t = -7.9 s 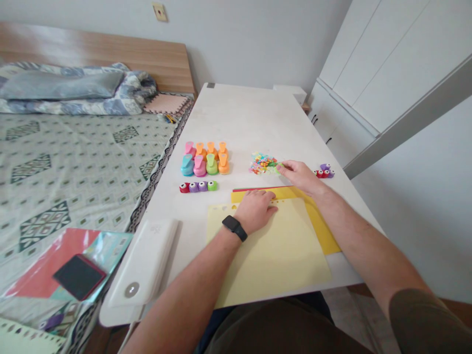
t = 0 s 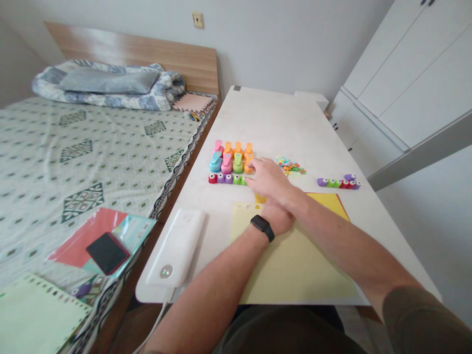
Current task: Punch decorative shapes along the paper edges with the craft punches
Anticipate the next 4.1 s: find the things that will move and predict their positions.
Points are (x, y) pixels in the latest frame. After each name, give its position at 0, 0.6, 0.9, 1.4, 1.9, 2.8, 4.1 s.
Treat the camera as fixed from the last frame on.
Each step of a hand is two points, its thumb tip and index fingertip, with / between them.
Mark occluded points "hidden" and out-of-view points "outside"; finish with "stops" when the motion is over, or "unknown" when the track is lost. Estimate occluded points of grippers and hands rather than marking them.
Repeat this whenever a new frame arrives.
small purple craft punch: (350, 177) (350, 177) (350, 177) (350, 177) (350, 177) (352, 178) (334, 172)
right hand: (248, 178)/(249, 170) (329, 178)/(331, 172) (339, 181)/(342, 176) (338, 184)/(341, 178) (339, 184)/(343, 177) (352, 181)/(357, 173) (340, 173)/(345, 172)

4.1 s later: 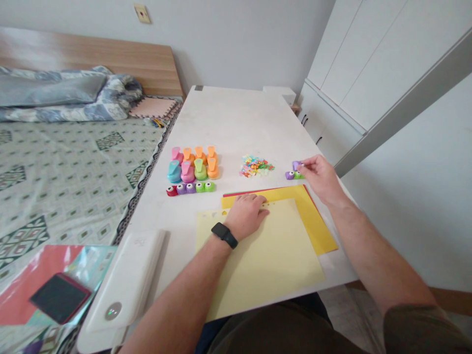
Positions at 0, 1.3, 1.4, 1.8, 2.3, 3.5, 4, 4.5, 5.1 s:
small purple craft punch: (297, 165) (280, 197) (281, 197) (281, 197) (280, 197) (280, 203) stops
right hand: (297, 167)/(303, 165) (278, 206)/(276, 194) (279, 206)/(276, 194) (279, 206)/(277, 194) (278, 206)/(276, 194) (279, 212)/(275, 199) (281, 210)/(276, 202) stops

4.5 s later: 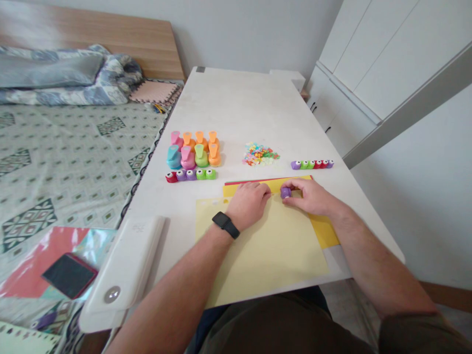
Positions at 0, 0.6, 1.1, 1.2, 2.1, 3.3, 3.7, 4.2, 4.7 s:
small purple craft punch: (285, 192) (286, 192) (285, 193) (285, 192) (284, 192) (291, 172) (293, 169) (266, 163) (219, 173)
left hand: (269, 195)/(268, 197) (269, 195)/(268, 197) (289, 209)/(276, 191) (294, 209)/(281, 190) (296, 207)/(285, 192) (271, 197)/(271, 195) (271, 202)/(271, 202) stops
right hand: (285, 201)/(281, 193) (284, 200)/(282, 195) (284, 200)/(282, 193) (284, 200)/(281, 193) (285, 200)/(280, 193) (295, 170)/(289, 173) (298, 167)/(290, 173) (265, 156)/(261, 168) (206, 174)/(223, 179)

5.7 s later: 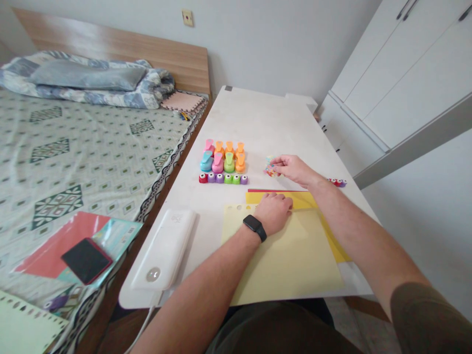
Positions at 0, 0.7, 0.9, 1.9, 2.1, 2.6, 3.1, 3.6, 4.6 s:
small purple craft punch: (313, 180) (313, 180) (313, 180) (312, 179) (312, 179) (314, 189) (313, 198) stops
left hand: (290, 212)/(289, 210) (290, 212)/(289, 210) (290, 212)/(289, 210) (290, 211)/(291, 203) (291, 208)/(291, 204) (291, 204)/(291, 205) stops
right hand: (273, 169)/(270, 165) (269, 178)/(263, 175) (281, 170)/(278, 168) (313, 179)/(314, 178) (314, 179)/(315, 178) (316, 193)/(317, 186) (315, 206)/(309, 193) stops

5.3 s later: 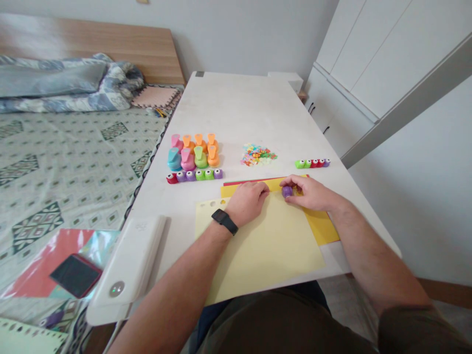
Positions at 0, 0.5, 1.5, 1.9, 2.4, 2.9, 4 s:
left hand: (266, 193)/(268, 195) (266, 193)/(268, 196) (267, 193)/(268, 195) (267, 193)/(268, 196) (272, 195)/(270, 194) (297, 204)/(286, 188) (280, 198)/(276, 190)

